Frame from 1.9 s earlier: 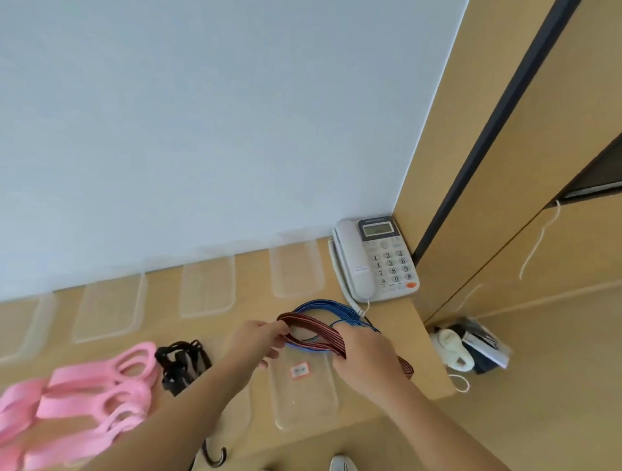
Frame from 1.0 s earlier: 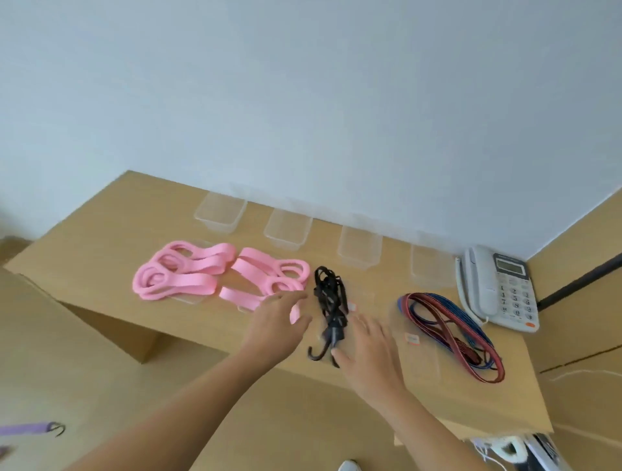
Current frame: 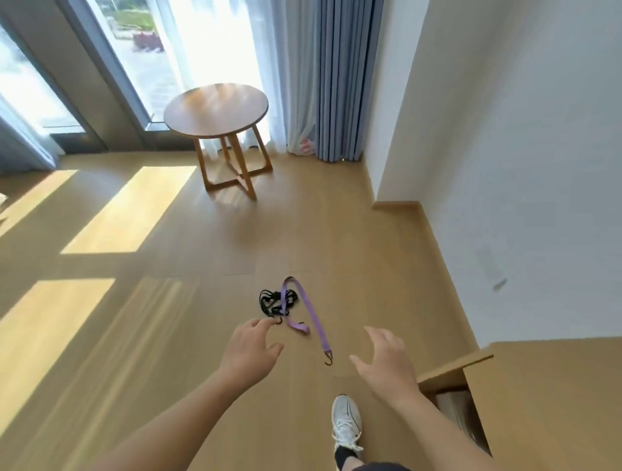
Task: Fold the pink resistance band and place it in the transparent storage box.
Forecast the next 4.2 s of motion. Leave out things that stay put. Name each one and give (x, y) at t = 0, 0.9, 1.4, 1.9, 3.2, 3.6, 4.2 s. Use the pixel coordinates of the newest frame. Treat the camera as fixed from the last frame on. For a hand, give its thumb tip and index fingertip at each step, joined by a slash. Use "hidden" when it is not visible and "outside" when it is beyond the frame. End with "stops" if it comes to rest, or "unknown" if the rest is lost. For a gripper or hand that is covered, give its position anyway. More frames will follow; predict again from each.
purple striped bungee strap: (297, 294) (297, 294) (297, 294) (299, 304) (294, 318) (336, 280) (414, 128)
left hand: (281, 341)/(274, 319) (268, 321)/(266, 317) (263, 341)/(261, 339) (272, 327)/(270, 326) (293, 329)/(298, 310) (336, 215)/(339, 214) (432, 37)/(435, 39)
right hand: (351, 350)/(366, 322) (303, 337)/(313, 332) (295, 335)/(296, 335) (288, 342)/(296, 334) (301, 318)/(303, 318) (338, 200)/(339, 214) outside/(487, 18)

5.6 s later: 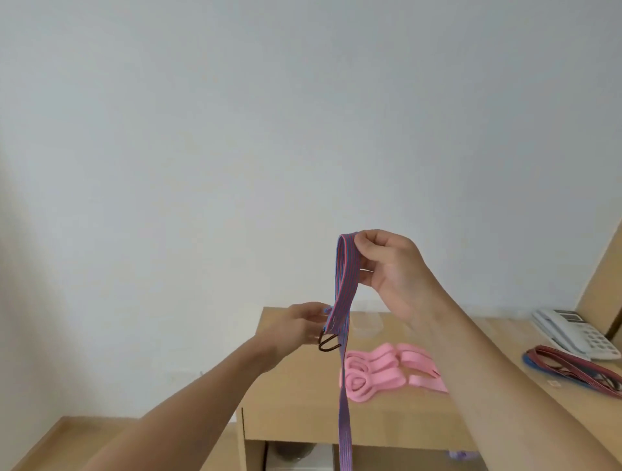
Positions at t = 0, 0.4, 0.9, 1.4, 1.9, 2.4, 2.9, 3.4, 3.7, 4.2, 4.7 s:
purple striped bungee strap: (344, 296) (450, 306) (477, 289) (491, 324) (493, 298) (501, 305) (543, 344) (588, 392) (603, 434) outside outside
left hand: (330, 335)/(340, 328) (398, 332)/(398, 334) (430, 285)/(451, 279) (465, 297)/(479, 296) (446, 309)/(446, 318) (476, 266)/(480, 270) (535, 277)/(543, 274) (587, 400)/(592, 425) outside outside outside
right hand: (353, 240)/(347, 245) (490, 264)/(488, 269) (511, 381)/(503, 374) (503, 287)/(490, 296) (513, 288)/(500, 296) (514, 348)/(508, 342) (521, 368)/(521, 374) outside outside outside outside

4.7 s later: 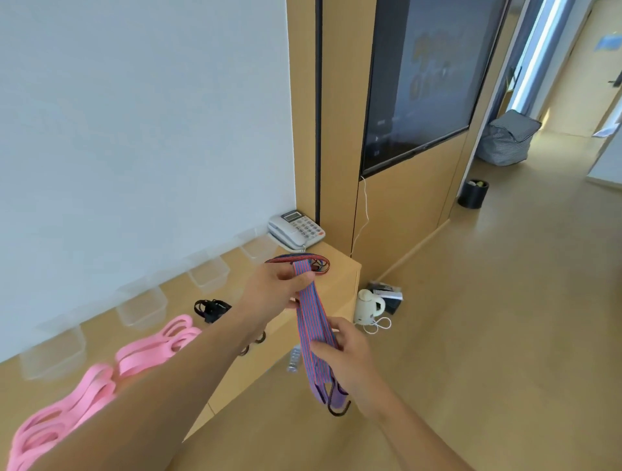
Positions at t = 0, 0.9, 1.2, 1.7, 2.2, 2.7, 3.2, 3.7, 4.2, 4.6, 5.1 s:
purple striped bungee strap: (315, 330) (291, 281) (290, 281) (293, 282) stops
left hand: (310, 274)/(311, 281) (281, 284)/(280, 279) (282, 285)/(280, 279) (285, 290)/(279, 277) (199, 393)/(180, 375) outside unknown
right hand: (311, 346)/(313, 329) (310, 279)/(305, 277) (307, 279)/(302, 277) (306, 287)/(299, 270) (234, 365)/(221, 346) outside outside unknown

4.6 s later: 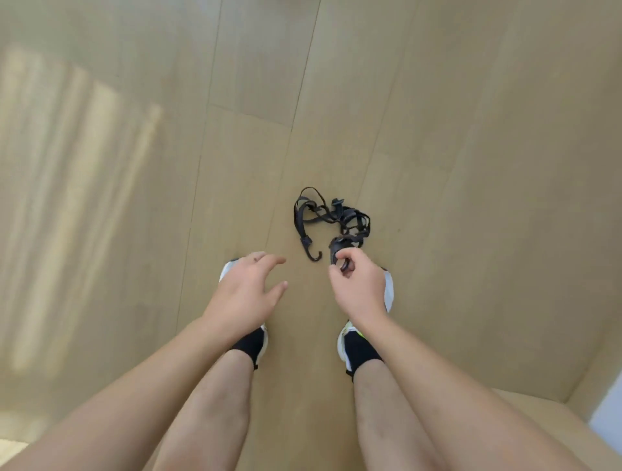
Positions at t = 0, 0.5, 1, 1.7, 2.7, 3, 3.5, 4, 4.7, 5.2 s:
black hooked bungee cord: (333, 223) hidden hidden hidden hidden hidden hidden hidden hidden outside

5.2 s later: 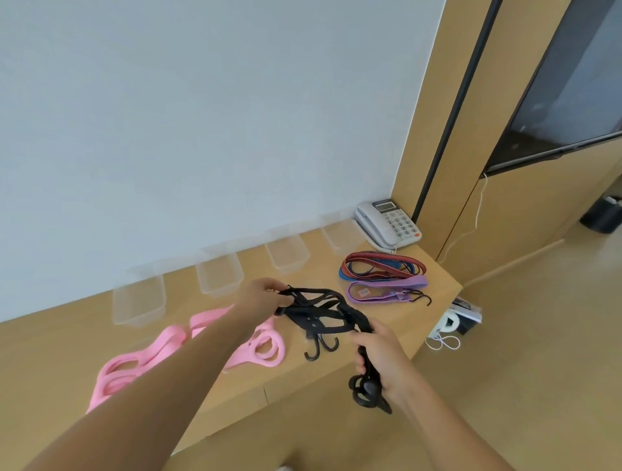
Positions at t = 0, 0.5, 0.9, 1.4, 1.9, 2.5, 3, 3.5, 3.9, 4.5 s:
black hooked bungee cord: (345, 320) (331, 301) (323, 292) (319, 289) (326, 291) (326, 291) (326, 291) (326, 291) hidden hidden
pink resistance band: (139, 402) (139, 402) (139, 402) (139, 402) (139, 402) (139, 402) (120, 409) (90, 340) (78, 283) (80, 259)
left hand: (289, 298)/(288, 293) (315, 304)/(321, 302) (298, 284)/(307, 277) (305, 300)/(302, 293) (253, 346)/(245, 335) (92, 442)/(84, 433) (84, 422)/(79, 427) (21, 290)/(30, 290) (32, 229)/(56, 224) (27, 184)/(67, 196)
right hand: (353, 338)/(345, 328) (324, 277)/(331, 265) (326, 269)/(328, 253) (323, 292)/(319, 278) (290, 320)/(274, 314) (134, 407)/(125, 398) (125, 395)/(122, 400) (59, 286)/(47, 283) (41, 175)/(38, 171) (75, 140)/(48, 123)

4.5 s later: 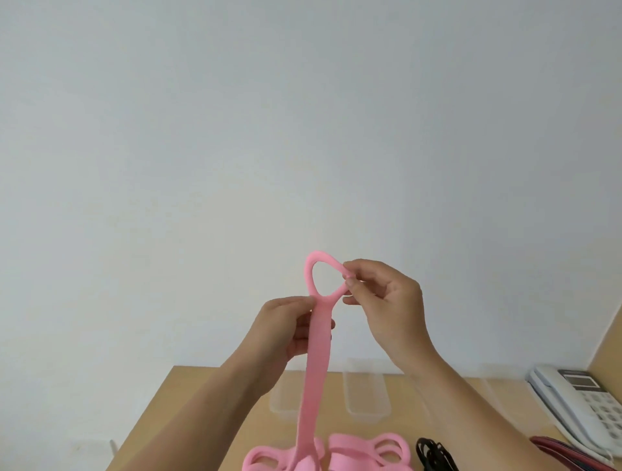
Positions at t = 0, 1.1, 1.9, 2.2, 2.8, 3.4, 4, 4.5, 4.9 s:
pink resistance band: (317, 364) (323, 373) (337, 372) (329, 350) (340, 363) (344, 374) (338, 363) (348, 357) (341, 369)
left hand: (313, 301)/(329, 314) (326, 311)/(334, 306) (324, 297)/(343, 310) (327, 320)/(344, 314) (337, 309)/(344, 307) (333, 318)/(336, 297) (340, 328)/(338, 296) (344, 313)/(358, 328) (339, 312)/(353, 321)
right hand: (353, 279)/(346, 267) (331, 311)/(331, 286) (347, 311)/(325, 301) (346, 306)/(331, 298) (350, 296)/(343, 293) (349, 311)/(332, 303) (347, 317)/(341, 311) (359, 307)/(353, 302) (353, 316)/(344, 305)

